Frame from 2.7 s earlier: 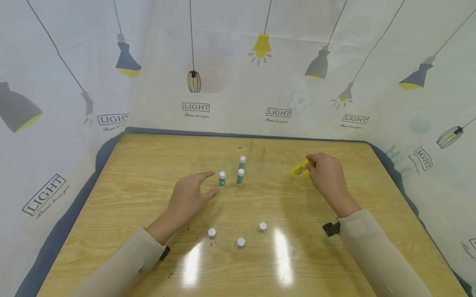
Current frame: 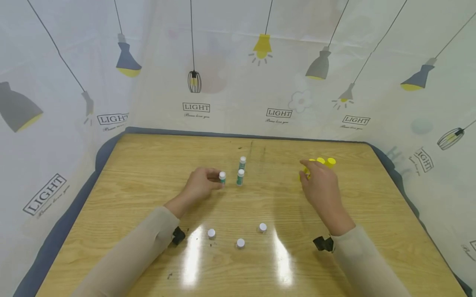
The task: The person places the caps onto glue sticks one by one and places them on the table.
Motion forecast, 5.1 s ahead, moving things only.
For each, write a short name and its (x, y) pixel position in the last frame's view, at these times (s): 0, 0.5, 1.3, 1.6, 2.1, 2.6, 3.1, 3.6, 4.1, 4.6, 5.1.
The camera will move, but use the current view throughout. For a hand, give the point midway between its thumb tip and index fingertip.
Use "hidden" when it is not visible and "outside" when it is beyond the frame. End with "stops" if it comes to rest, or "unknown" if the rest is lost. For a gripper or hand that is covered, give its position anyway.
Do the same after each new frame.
green glue stick: (222, 180) (222, 179) (222, 178) (222, 175) (221, 172) (220, 172) (219, 172) (218, 171) (217, 171) (218, 173) (217, 176)
right hand: (298, 166) (292, 171) (287, 176) (286, 178) (279, 183) (273, 189) (264, 202) (258, 216) (258, 221) (260, 222) (258, 217)

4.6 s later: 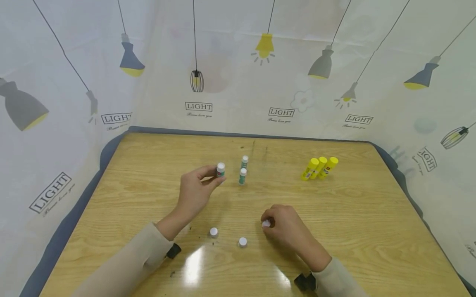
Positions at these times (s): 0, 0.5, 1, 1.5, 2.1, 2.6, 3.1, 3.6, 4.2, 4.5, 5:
green glue stick: (221, 172) (220, 174) (221, 177) (222, 182) (227, 189) (229, 190) (232, 190) (235, 190) stops
white glue stick cap: (266, 224) (263, 219) (265, 208) (261, 197) (259, 191) (257, 189) (254, 190) (252, 190) stops
left hand: (226, 172) (226, 174) (227, 177) (229, 180) (232, 187) (233, 187) (233, 185) (234, 185) (237, 185) stops
right hand: (263, 221) (261, 216) (263, 206) (260, 195) (259, 190) (257, 187) (254, 187) (252, 188) stops

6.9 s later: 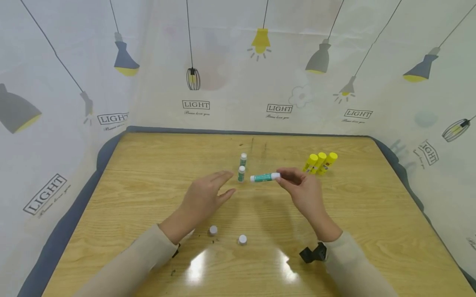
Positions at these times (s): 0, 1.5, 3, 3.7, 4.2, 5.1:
green glue stick: (263, 177) (296, 171) (299, 169) stops
white glue stick cap: (276, 176) (301, 165) (303, 162) stops
left hand: (235, 181) (233, 178) (245, 172) stops
right hand: (275, 174) (298, 164) (300, 162) (298, 167) (295, 170) (283, 176)

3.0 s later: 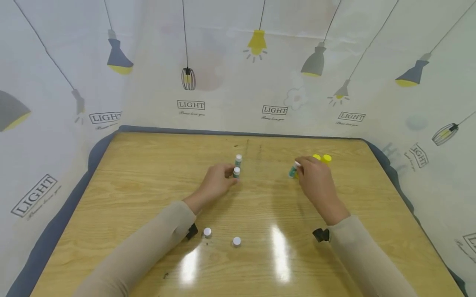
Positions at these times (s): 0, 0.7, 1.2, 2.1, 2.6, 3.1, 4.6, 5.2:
green glue stick: (236, 175) (236, 176) (233, 177) (232, 175) (229, 177) (224, 178) (219, 178) (219, 181)
white glue stick cap: (237, 242) (237, 242) (237, 242) (237, 242) (237, 242) (237, 242) (237, 238) (241, 223)
left hand: (240, 173) (239, 175) (237, 175) (237, 175) (234, 177) (230, 179) (225, 177) (225, 180)
right hand: (294, 164) (292, 169) (290, 172) (278, 178) (265, 186) (247, 204) (234, 234) (238, 220)

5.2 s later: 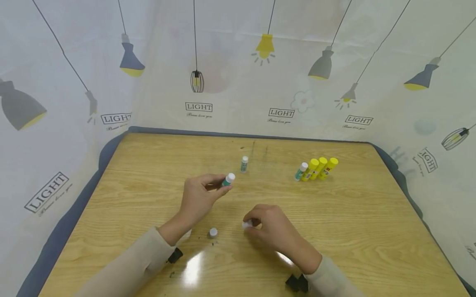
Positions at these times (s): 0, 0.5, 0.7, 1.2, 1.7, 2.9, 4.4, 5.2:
green glue stick: (227, 181) (227, 184) (226, 185) (225, 183) (224, 184) (231, 188) (237, 192) (251, 189)
white glue stick cap: (247, 224) (250, 214) (250, 210) (251, 202) (254, 194) (249, 189) (249, 191) (264, 187)
left hand: (232, 181) (232, 183) (233, 183) (232, 182) (233, 183) (237, 186) (243, 189) (243, 190)
right hand: (244, 221) (248, 212) (249, 208) (250, 200) (254, 192) (250, 188) (250, 189) (263, 183)

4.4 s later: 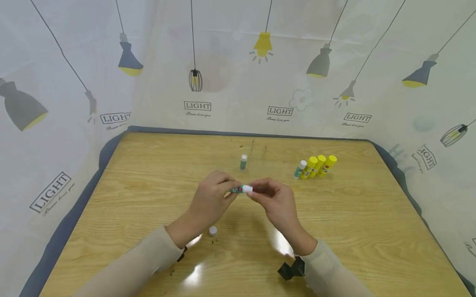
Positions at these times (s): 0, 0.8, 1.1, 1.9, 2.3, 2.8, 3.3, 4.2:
green glue stick: (236, 190) (249, 187) (260, 184) (291, 175) (291, 174) stops
white glue stick cap: (248, 189) (262, 185) (272, 181) (294, 169) (294, 168) (294, 167) stops
left hand: (241, 187) (242, 188) (241, 188) (237, 185) (235, 185) (236, 174) (239, 168) (245, 163)
right hand: (249, 187) (262, 182) (271, 178) (292, 169) (292, 167) (294, 167) (289, 172) (278, 184)

